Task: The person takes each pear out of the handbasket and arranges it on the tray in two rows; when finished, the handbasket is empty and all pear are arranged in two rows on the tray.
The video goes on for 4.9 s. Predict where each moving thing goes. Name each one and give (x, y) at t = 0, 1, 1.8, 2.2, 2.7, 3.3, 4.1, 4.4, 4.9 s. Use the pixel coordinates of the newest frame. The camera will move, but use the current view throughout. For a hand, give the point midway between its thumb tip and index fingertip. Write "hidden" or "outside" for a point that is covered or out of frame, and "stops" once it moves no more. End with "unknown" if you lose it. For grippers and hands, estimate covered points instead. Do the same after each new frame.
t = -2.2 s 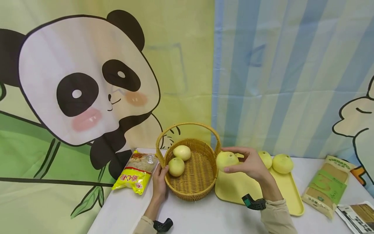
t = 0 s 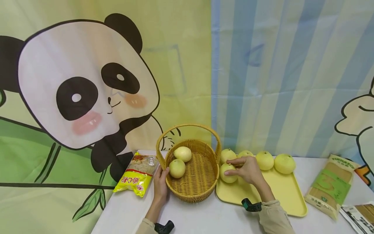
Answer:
pale yellow pear: (177, 168) (177, 168) (177, 168) (177, 168) (178, 171) (178, 172) (184, 163) (193, 165) (218, 167)
right hand: (225, 169) (224, 167) (190, 161) (175, 161) (172, 169) (171, 173) (175, 165) (185, 164) (211, 165)

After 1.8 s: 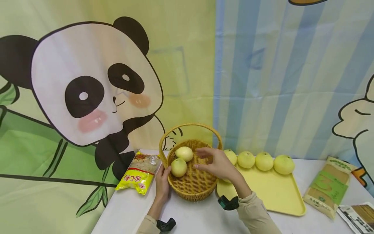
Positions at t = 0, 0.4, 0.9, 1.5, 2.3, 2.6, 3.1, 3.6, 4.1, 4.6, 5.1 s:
pale yellow pear: (179, 168) (179, 168) (179, 171) (179, 171) (186, 162) (195, 164) (219, 166) (239, 165) (251, 169) (249, 175) (248, 175)
right hand: (193, 159) (177, 160) (174, 168) (172, 172) (178, 163) (187, 162) (213, 163) (235, 161) (246, 165) (244, 171) (243, 169)

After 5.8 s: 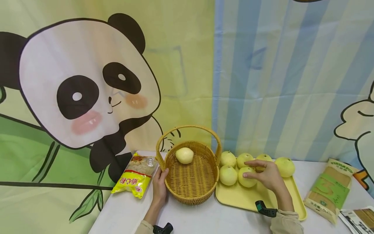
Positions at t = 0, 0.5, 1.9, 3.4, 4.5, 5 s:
pale yellow pear: (185, 155) (185, 155) (185, 159) (203, 169) (268, 165) (274, 173)
right hand: (244, 169) (217, 165) (179, 160) (199, 167) (266, 160) (271, 167)

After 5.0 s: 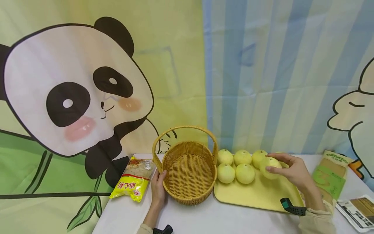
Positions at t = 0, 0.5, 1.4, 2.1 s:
pale yellow pear: (271, 168) (265, 173) stops
right hand: (268, 162) (261, 168) stops

